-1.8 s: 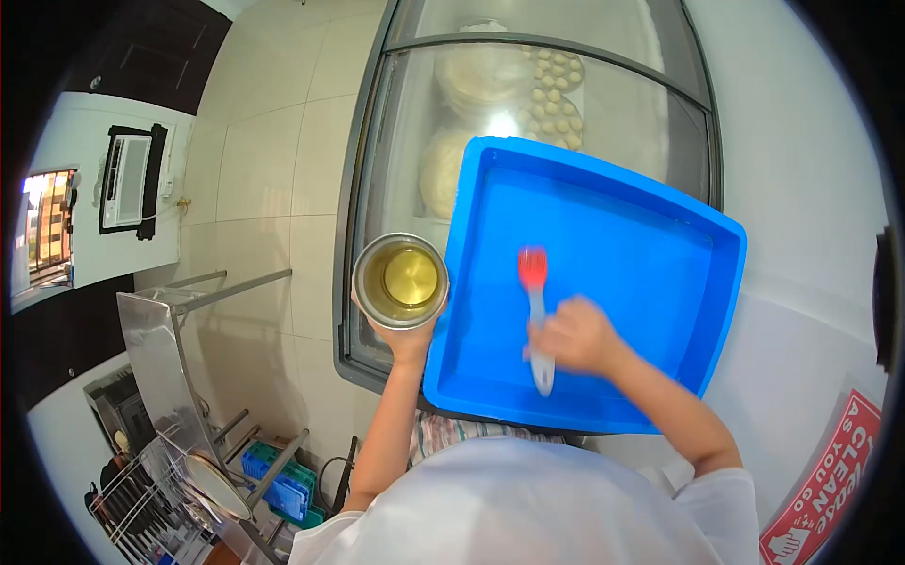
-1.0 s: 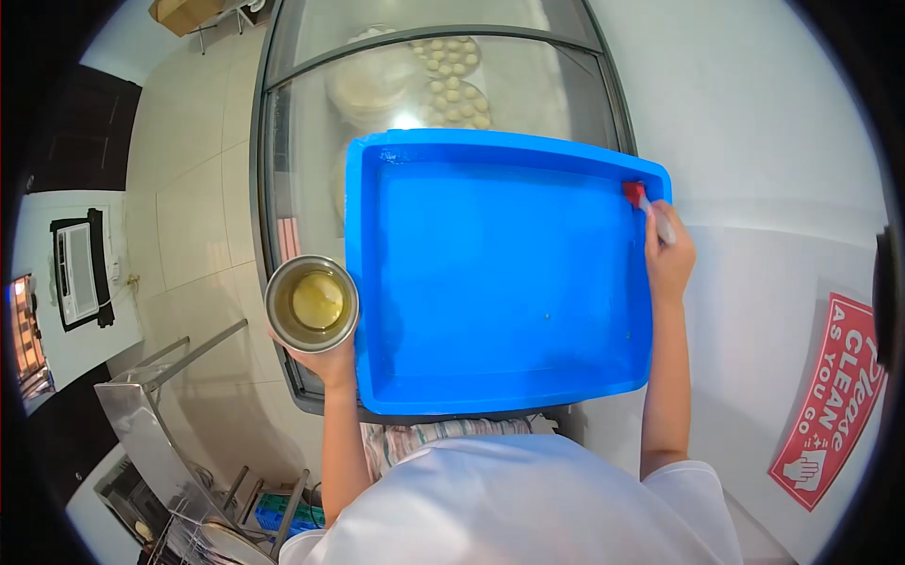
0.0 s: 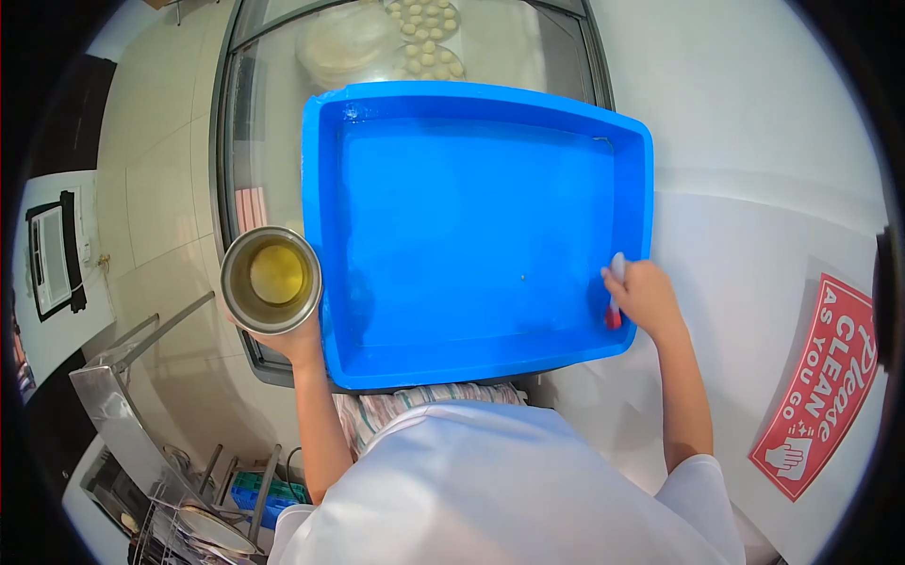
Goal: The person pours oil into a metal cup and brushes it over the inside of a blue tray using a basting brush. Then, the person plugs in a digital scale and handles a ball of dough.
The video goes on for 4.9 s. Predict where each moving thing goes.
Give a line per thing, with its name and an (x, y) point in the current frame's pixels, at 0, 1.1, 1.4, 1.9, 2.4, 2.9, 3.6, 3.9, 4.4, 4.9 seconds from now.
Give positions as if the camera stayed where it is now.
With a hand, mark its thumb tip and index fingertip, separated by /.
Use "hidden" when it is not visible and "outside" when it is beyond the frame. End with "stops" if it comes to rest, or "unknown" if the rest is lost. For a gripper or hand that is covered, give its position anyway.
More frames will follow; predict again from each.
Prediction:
metal cup of oil: (271, 280) (273, 276) (276, 282) (334, 289) (317, 273) (289, 268) (315, 271) (331, 292) (316, 331) (310, 308)
basting brush with red head: (617, 290) (527, 321) (554, 307) (597, 317) (619, 317) (433, 151) (453, 188) (407, 286) (419, 340) (376, 220)
left hand: (310, 270)/(233, 277) (317, 270)/(236, 275) (317, 279)/(232, 282) (372, 298)/(284, 278) (362, 283)/(285, 265) (345, 266)/(261, 260) (356, 275)/(261, 261) (373, 294)/(273, 280) (359, 326)/(248, 322) unknown
right hand: (609, 262)/(622, 271) (523, 327)/(524, 324) (559, 309)/(553, 312) (599, 307)/(595, 312) (594, 313)/(597, 313) (430, 183)/(432, 177) (439, 155)/(435, 179) (388, 255)/(392, 271) (426, 295)/(418, 310) (380, 252)/(386, 237)

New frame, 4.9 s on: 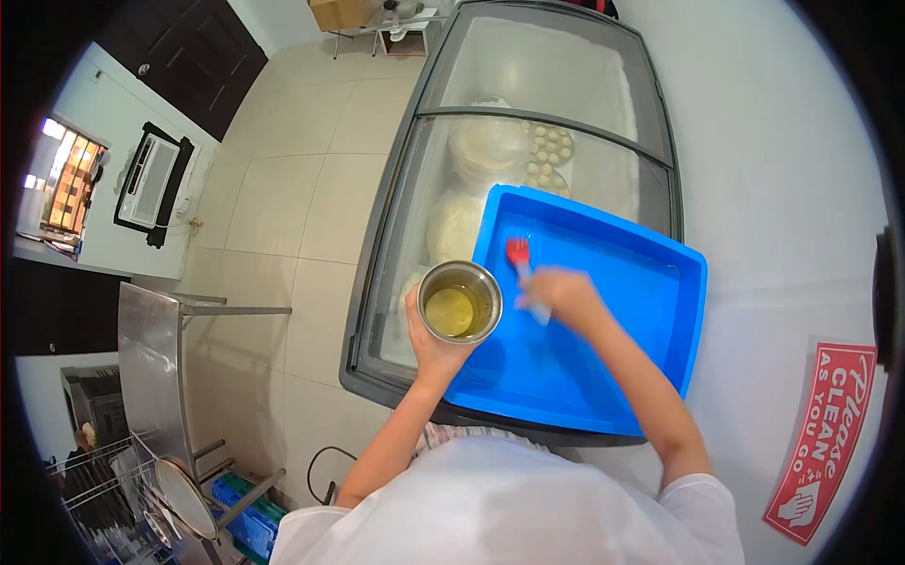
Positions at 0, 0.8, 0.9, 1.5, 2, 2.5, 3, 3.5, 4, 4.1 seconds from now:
metal cup of oil: (478, 310) (461, 296) (464, 297) (461, 307) (468, 308) (466, 305) (426, 340) (270, 401) (186, 433) (179, 439)
basting brush with red head: (527, 280) (688, 295) (678, 332) (636, 379) (655, 393) (650, 414) (700, 409) (293, 427) (169, 431) (165, 429)
right hand: (524, 302)/(530, 293) (686, 295)/(691, 298) (670, 335)/(679, 332) (635, 389)/(640, 384) (661, 384)/(664, 383) (654, 407)/(653, 414) (711, 400)/(702, 407) (305, 421)/(319, 415) (152, 425)/(166, 427) (149, 428)/(160, 422)

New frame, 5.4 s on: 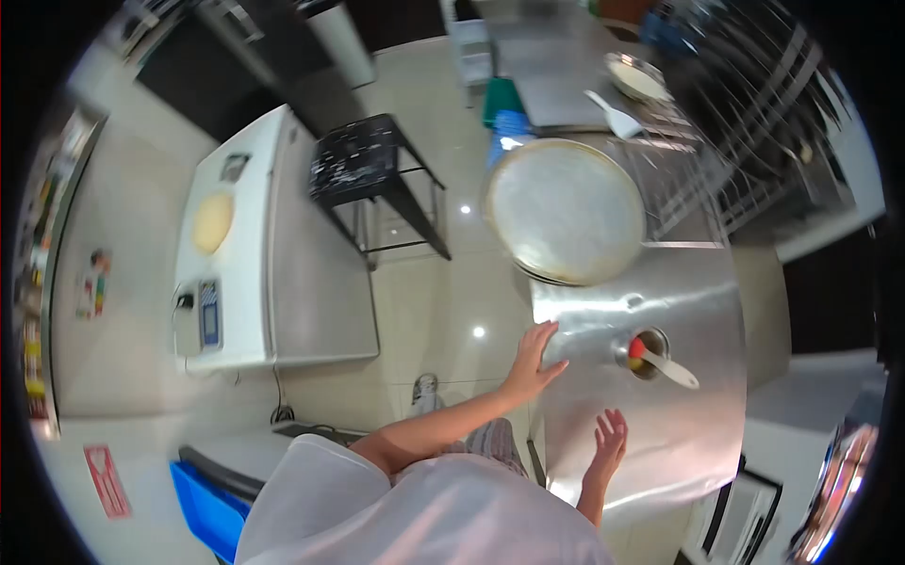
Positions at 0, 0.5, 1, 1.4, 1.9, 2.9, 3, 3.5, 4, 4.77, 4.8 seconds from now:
black power adapter: (185, 301) (185, 301) (185, 301) (185, 301) (187, 305) (156, 333) (159, 362) (238, 358) (257, 338) stops
left hand: (565, 364)/(557, 323) (359, 342)/(359, 305) (185, 387)/(173, 371) (150, 396)/(146, 388) (150, 451)/(155, 431) (207, 449)/(207, 440) (213, 450)/(212, 440) (256, 436)/(262, 428) (266, 430)/(274, 424) (256, 426)/(261, 422) (257, 426)/(262, 421)
right hand: (620, 427)/(618, 409) (379, 285)/(335, 286) (173, 347)/(173, 341) (167, 420)/(152, 402) (146, 336)/(140, 328) (133, 373)/(141, 382) (138, 392)/(144, 405) (211, 375)/(223, 372) (233, 353)/(243, 350) (227, 351)/(236, 351) (225, 351)/(234, 351)

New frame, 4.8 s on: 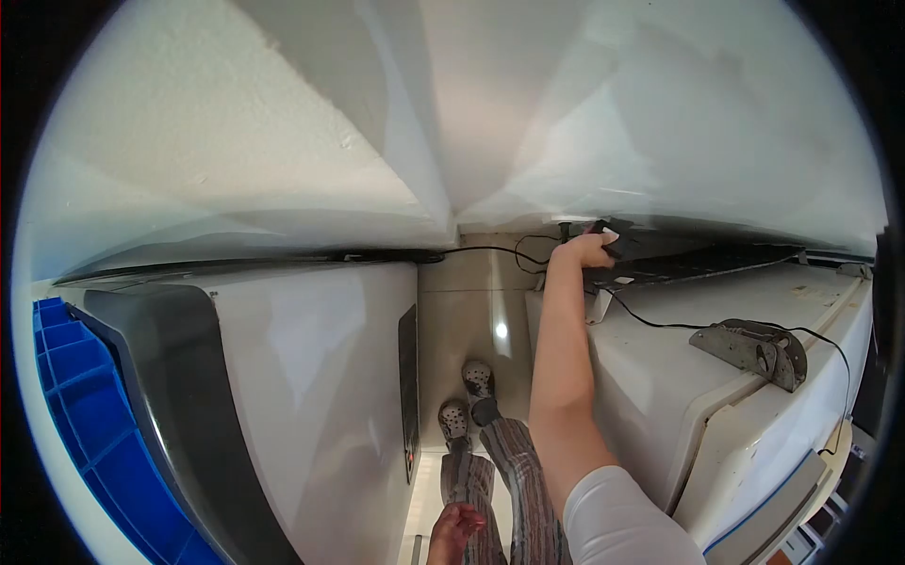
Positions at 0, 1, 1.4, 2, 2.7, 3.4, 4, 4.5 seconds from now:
black power adapter: (605, 239) (537, 362) (580, 238) (591, 246) (593, 236) (596, 234) hidden hidden
left hand: (458, 515)/(468, 506) (449, 512)/(463, 509) (442, 516)/(454, 508) (443, 508)/(458, 504) (449, 507)/(458, 502) (443, 513)/(455, 511) outside unknown
right hand: (618, 238)/(607, 248) (531, 359)/(551, 362) (586, 231)/(584, 243) (600, 246)/(591, 260) (601, 240)/(594, 255) (600, 229)/(582, 245) outside unknown

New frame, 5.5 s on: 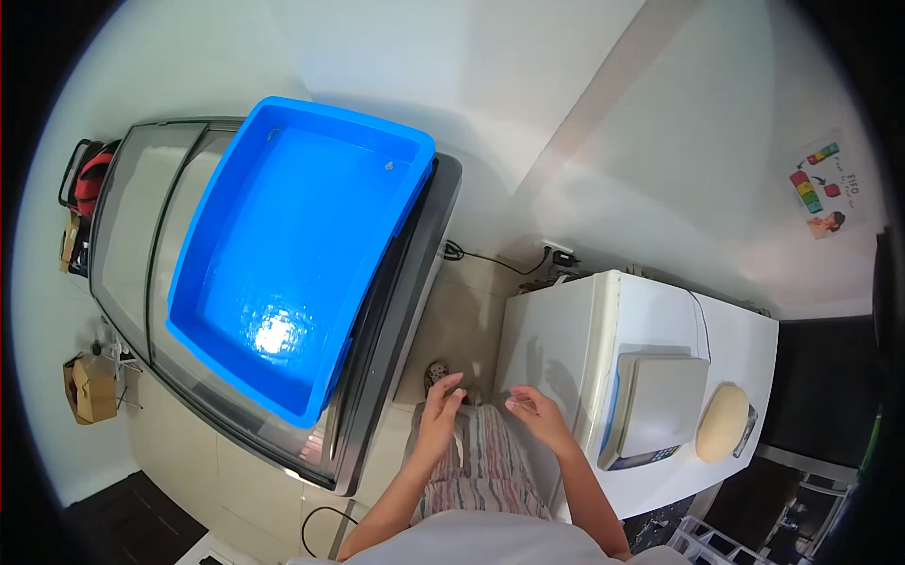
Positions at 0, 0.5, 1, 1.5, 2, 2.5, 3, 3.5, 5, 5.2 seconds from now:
left hand: (457, 393)/(459, 376) (507, 389)/(515, 372) (589, 464)/(592, 446) (636, 494)/(641, 469) (633, 442)/(620, 418) (655, 456)/(629, 435) (644, 451)/(617, 432) (611, 468)/(606, 452) outside/(554, 562) outside/(549, 551)
right hand: (510, 403)/(511, 391) (543, 366)/(517, 361) (600, 454)/(559, 433) (662, 488)/(672, 472) (679, 447)/(682, 440) (680, 445)/(689, 445) (678, 457)/(689, 452) (705, 466)/(700, 455) (563, 564)/(539, 521) outside/(511, 526)

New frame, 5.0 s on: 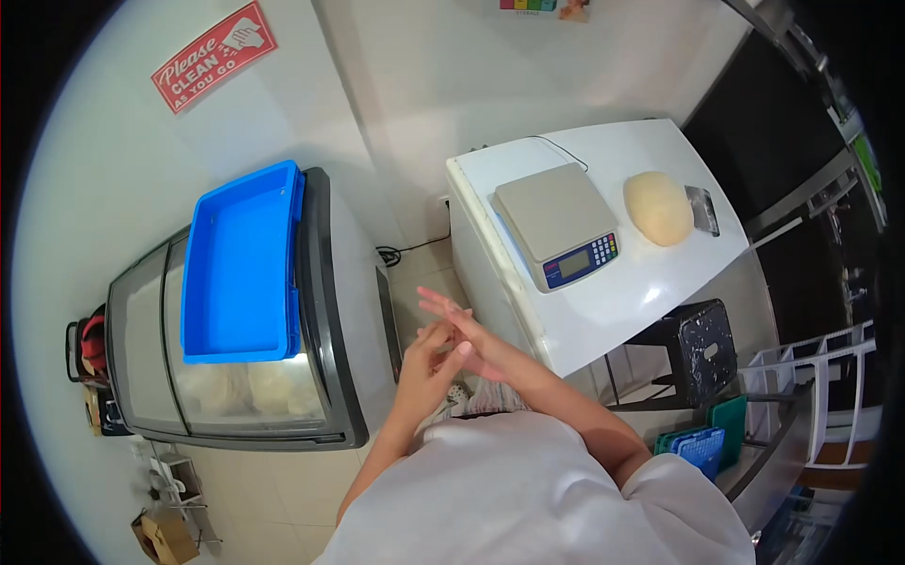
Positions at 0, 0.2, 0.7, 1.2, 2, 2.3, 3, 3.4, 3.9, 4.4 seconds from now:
left hand: (467, 346)/(471, 327) (457, 340)/(469, 327) (405, 235)/(405, 228) (434, 202)/(430, 193) (459, 210)/(457, 191) (459, 207)/(456, 190) (407, 242)/(399, 239) (434, 275)/(429, 262) (523, 363)/(524, 345) (718, 434)/(727, 424)
right hand: (452, 303)/(425, 292) (438, 316)/(408, 309) (455, 237)/(446, 228) (515, 145)/(515, 142) (536, 128)/(549, 132) (539, 132)/(551, 138) (589, 168)/(588, 158) (656, 292)/(664, 266) (678, 399)/(704, 373) (722, 469)/(759, 389)

